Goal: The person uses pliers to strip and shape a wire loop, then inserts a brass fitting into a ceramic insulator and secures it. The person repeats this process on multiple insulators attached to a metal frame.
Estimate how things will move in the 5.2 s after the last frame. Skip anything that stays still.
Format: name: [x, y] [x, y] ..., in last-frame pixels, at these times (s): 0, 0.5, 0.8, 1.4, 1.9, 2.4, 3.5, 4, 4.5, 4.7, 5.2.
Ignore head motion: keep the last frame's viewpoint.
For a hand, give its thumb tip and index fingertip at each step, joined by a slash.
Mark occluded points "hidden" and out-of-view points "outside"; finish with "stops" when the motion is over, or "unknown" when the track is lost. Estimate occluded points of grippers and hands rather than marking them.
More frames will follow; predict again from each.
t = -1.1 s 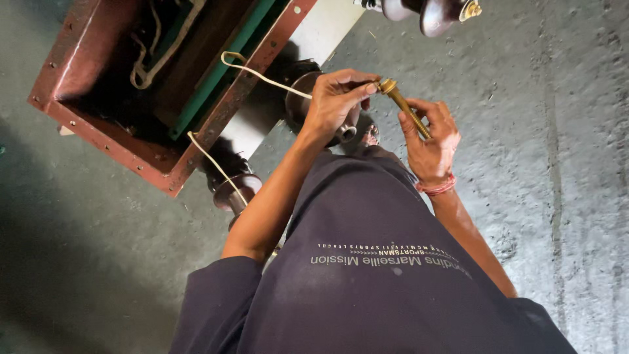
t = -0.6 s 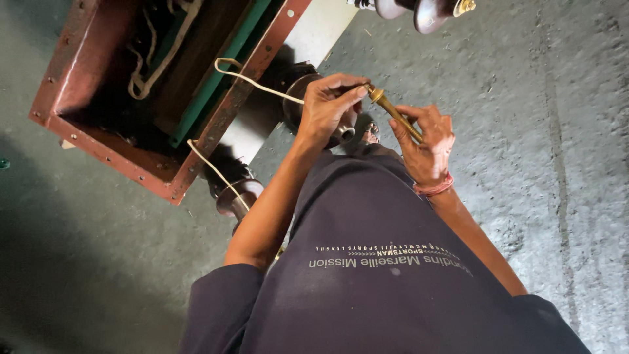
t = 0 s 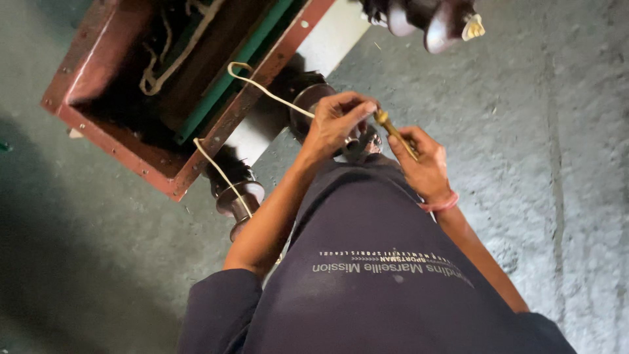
brass terminal rod: [395, 135] [404, 131] [409, 130] [411, 128] [424, 104] [432, 108] [362, 131] [335, 134] hidden hidden hidden
brass terminal rod: [474, 28] [474, 28] [474, 28] [474, 28] hidden hidden hidden hidden outside outside [525, 40]
white insulated lead wire: [273, 96] [278, 95] [283, 93] [275, 93] [283, 76] [291, 75] [290, 93] [257, 95] [250, 206] stops
left hand: [372, 108]/[377, 104] [371, 110]/[377, 103] [374, 106]/[379, 105] [371, 103]/[376, 102] [385, 83]/[390, 73] [393, 82]/[399, 73] [346, 120]/[344, 113] [349, 157]/[351, 145] outside outside [607, 123]/[617, 108]
right hand: [399, 134]/[392, 140] [403, 126]/[395, 151] [405, 121]/[400, 149] [409, 130]/[405, 143] [443, 115]/[435, 132] [447, 117]/[445, 135] [347, 130]/[357, 128] [353, 140]/[355, 129] [504, 127]/[515, 129] [519, 142]/[525, 144] [519, 72]/[520, 75]

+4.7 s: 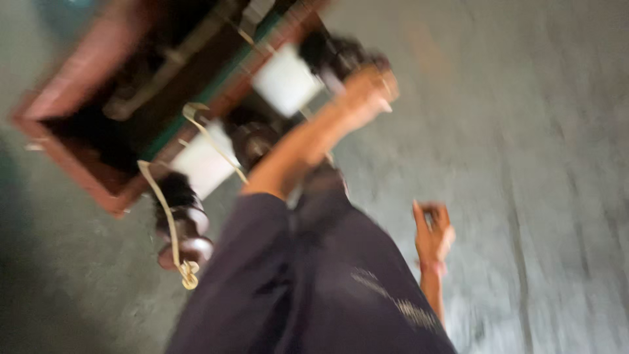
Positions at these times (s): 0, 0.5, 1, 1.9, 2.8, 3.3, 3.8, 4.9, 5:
brass terminal rod: [387, 90] [414, 127] [443, 167] [376, 167] [348, 149] [279, 97] [217, 97] [230, 97] [228, 103]
white insulated lead wire: hidden [160, 119] [160, 119] [160, 119] [160, 119] [160, 119] hidden [114, 128] [118, 129]
left hand: [384, 85]/[386, 79] [463, 192]/[471, 183] [417, 153]/[415, 151] [344, 158]/[348, 156] [311, 146]/[312, 142] [206, 144]/[204, 133] [140, 104]/[139, 91] [173, 87]/[187, 75] [177, 87]/[192, 79]
right hand: [417, 205]/[422, 208] [416, 152]/[418, 154] [425, 155]/[426, 163] [381, 169]/[382, 172] [346, 152]/[351, 160] [243, 133]/[243, 118] [179, 100]/[182, 103] [189, 97]/[189, 93] [187, 100]/[186, 94]

